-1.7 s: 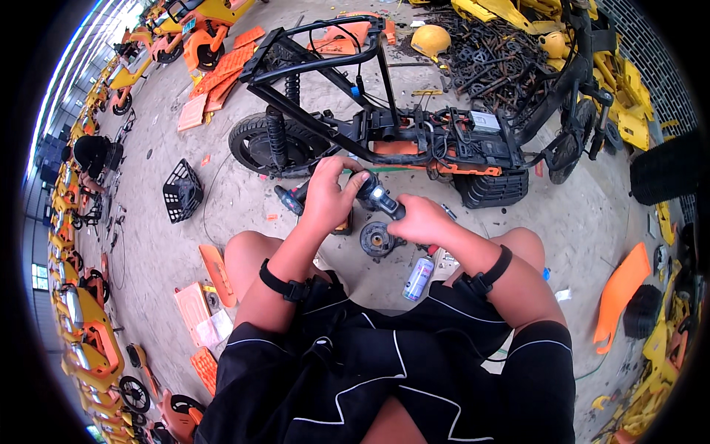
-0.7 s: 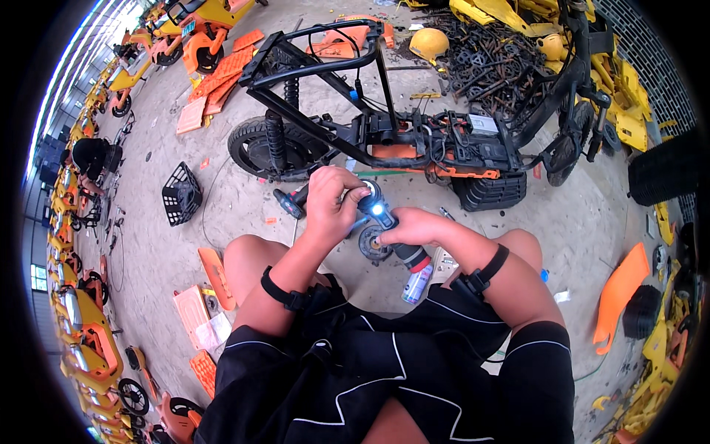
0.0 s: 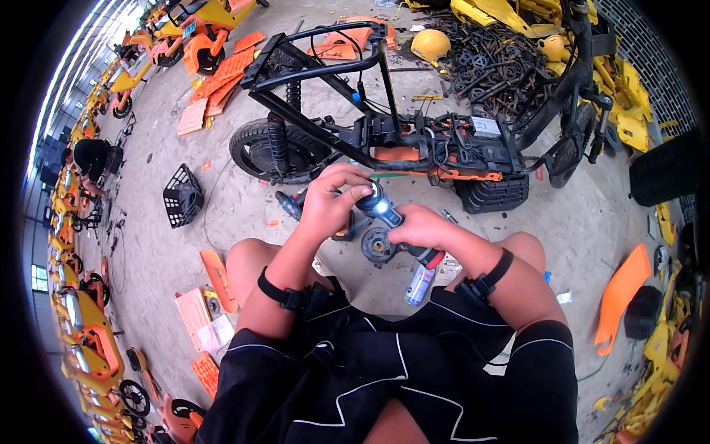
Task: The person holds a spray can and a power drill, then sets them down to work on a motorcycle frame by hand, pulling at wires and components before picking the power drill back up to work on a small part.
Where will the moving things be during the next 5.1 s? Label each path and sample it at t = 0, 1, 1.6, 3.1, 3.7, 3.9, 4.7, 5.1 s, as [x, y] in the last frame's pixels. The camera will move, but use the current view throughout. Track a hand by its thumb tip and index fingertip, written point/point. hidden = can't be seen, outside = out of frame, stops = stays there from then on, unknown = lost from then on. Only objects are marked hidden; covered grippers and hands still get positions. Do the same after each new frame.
grey and black cordless power drill: [385, 212] [387, 207] [387, 207] [390, 205] [398, 172] [391, 163] [400, 201] [408, 188]
left hand: [367, 190]/[364, 187] [365, 188]/[363, 184] [367, 186]/[364, 184] [368, 185]/[367, 183] [380, 184]/[359, 155] [367, 171]/[373, 165] [363, 195]/[387, 195] [373, 178]/[389, 180]
right hand: [391, 238]/[397, 233] [391, 234]/[398, 227] [392, 235]/[400, 229] [395, 232]/[405, 227] [393, 206]/[407, 187] [383, 206]/[406, 177] [386, 234]/[374, 216] [396, 214]/[389, 199]

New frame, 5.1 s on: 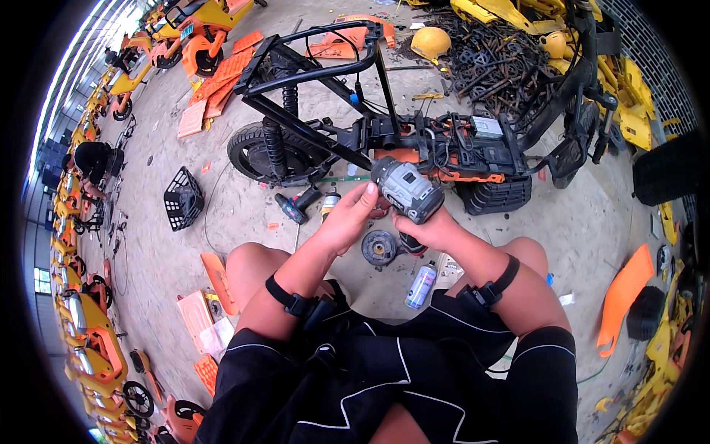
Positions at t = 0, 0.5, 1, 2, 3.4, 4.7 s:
grey and black cordless power drill: [407, 193] [416, 186] [399, 201] stops
left hand: [370, 184]/[388, 185] [365, 176]/[374, 175] [344, 168]/[356, 168] [348, 169]/[352, 181] stops
right hand: [394, 220]/[388, 205] [398, 214]/[392, 197] [395, 232]/[382, 208] stops

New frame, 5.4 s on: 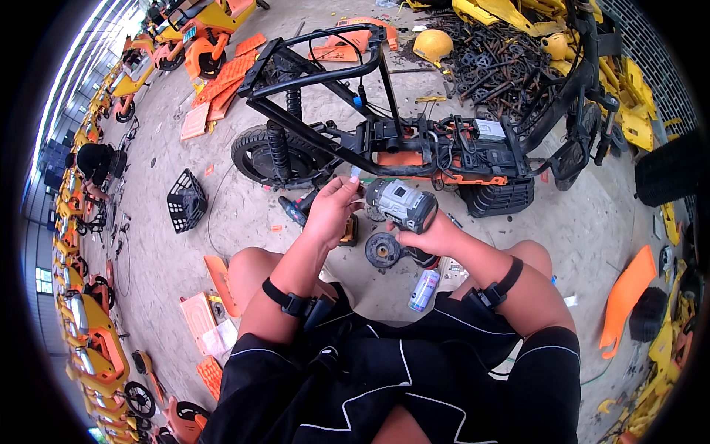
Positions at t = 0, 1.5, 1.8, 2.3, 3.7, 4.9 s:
grey and black cordless power drill: [402, 208] [401, 210] [401, 210] [401, 210] hidden [421, 221]
left hand: [353, 176]/[358, 185] [353, 175]/[357, 183] [353, 176]/[357, 185] [354, 175]/[357, 186] [355, 177]/[360, 187] [369, 184]/[375, 193]

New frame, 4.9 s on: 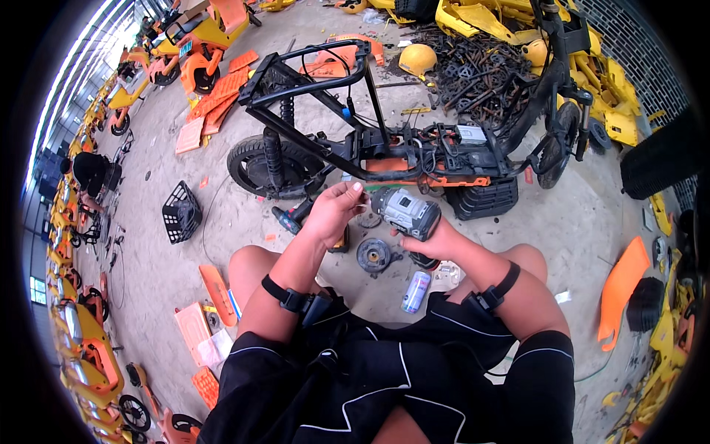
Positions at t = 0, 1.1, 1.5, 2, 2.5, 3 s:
grey and black cordless power drill: [407, 215] [412, 220] [413, 220] [415, 222] stops
left hand: [357, 183]/[364, 191] [363, 188]/[370, 194] [363, 189]/[369, 197] [364, 193]/[369, 199] [365, 196]/[371, 202] [368, 197]/[373, 204]
right hand: [402, 242]/[391, 221] [408, 248]/[399, 232] [408, 249]/[402, 234] [409, 251]/[400, 231] [410, 255]/[399, 231] [413, 255]/[402, 231]

